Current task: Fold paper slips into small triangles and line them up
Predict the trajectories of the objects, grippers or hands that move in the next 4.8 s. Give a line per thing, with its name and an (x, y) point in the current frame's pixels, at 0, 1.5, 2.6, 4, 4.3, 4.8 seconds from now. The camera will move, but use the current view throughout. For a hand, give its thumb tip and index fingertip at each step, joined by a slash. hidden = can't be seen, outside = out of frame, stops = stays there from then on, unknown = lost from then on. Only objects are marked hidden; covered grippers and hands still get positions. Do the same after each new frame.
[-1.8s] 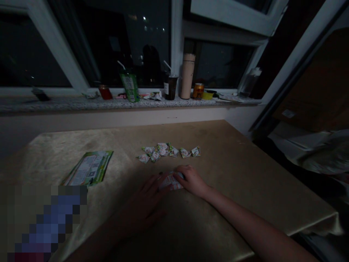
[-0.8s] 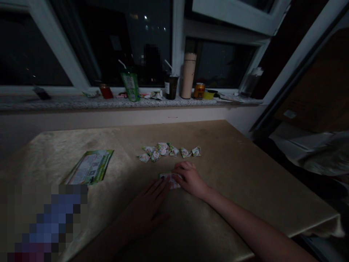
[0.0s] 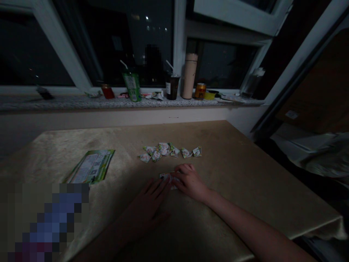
left hand: (167, 212)/(174, 186) (170, 218)/(173, 187) (170, 219)/(175, 189) (164, 212)/(169, 185) (159, 212)/(166, 186) (161, 218)/(165, 187)
right hand: (173, 181)/(169, 176) (181, 196)/(174, 184) (185, 210)/(175, 190) (175, 200)/(167, 186) (178, 200)/(169, 185) (174, 202)/(167, 186)

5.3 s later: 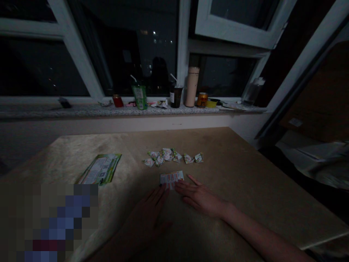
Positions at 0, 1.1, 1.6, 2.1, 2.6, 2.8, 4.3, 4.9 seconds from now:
left hand: (168, 222)/(170, 191) (158, 212)/(163, 192) (158, 208)/(163, 192) (170, 206)/(173, 189) (168, 202)/(171, 185) (167, 202)/(168, 185) (165, 219)/(174, 193) (164, 217)/(173, 192)
right hand: (184, 200)/(173, 190) (190, 200)/(181, 187) (190, 200)/(181, 189) (188, 204)/(180, 193) (184, 219)/(174, 201) (180, 222)/(169, 207) (178, 178)/(185, 187) (179, 175)/(179, 180)

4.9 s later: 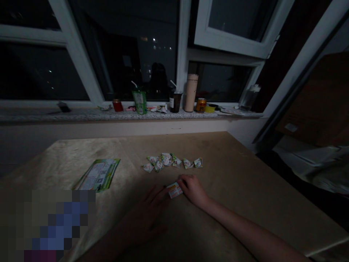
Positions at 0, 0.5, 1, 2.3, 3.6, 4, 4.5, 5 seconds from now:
left hand: (163, 225)/(173, 199) (165, 227)/(174, 197) (164, 229)/(174, 197) (168, 232)/(175, 195) (169, 230)/(176, 195) stops

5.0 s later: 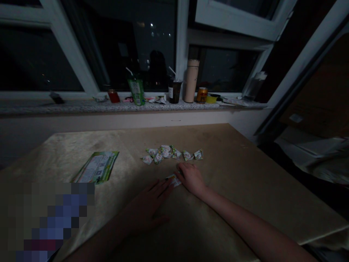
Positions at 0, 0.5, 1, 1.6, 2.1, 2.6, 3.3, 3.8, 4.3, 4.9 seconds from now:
left hand: (167, 218)/(175, 186) (168, 220)/(176, 186) (171, 224)/(177, 187) (173, 227)/(178, 188) (172, 223)/(179, 187) (166, 220)/(174, 191) (164, 209)/(171, 185) (165, 212)/(172, 186) (165, 213)/(172, 186) (166, 215)/(174, 188)
right hand: (176, 173)/(178, 171) (177, 172)/(179, 171) (177, 173)/(179, 171) (181, 200)/(174, 184) (183, 203)/(174, 187) (182, 206)/(174, 188) (177, 210)/(173, 189) (176, 213)/(172, 190) (176, 207)/(171, 189) (182, 200)/(176, 184)

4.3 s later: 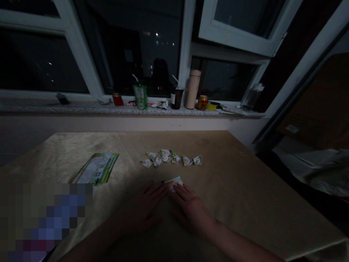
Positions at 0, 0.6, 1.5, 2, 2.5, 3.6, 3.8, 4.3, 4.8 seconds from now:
right hand: (174, 213)/(169, 194) (180, 205)/(174, 189) (182, 205)/(178, 190) (184, 201)/(181, 189) (184, 200)/(179, 189) (175, 194)/(171, 175) (172, 193)/(168, 177) (171, 193)/(166, 179) (172, 190)/(165, 184)

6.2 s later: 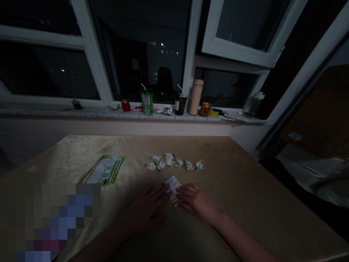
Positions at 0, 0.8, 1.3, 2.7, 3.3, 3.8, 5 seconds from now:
right hand: (178, 206)/(174, 200) (175, 195)/(176, 195) (176, 186)/(181, 192) (178, 188)/(184, 193) stops

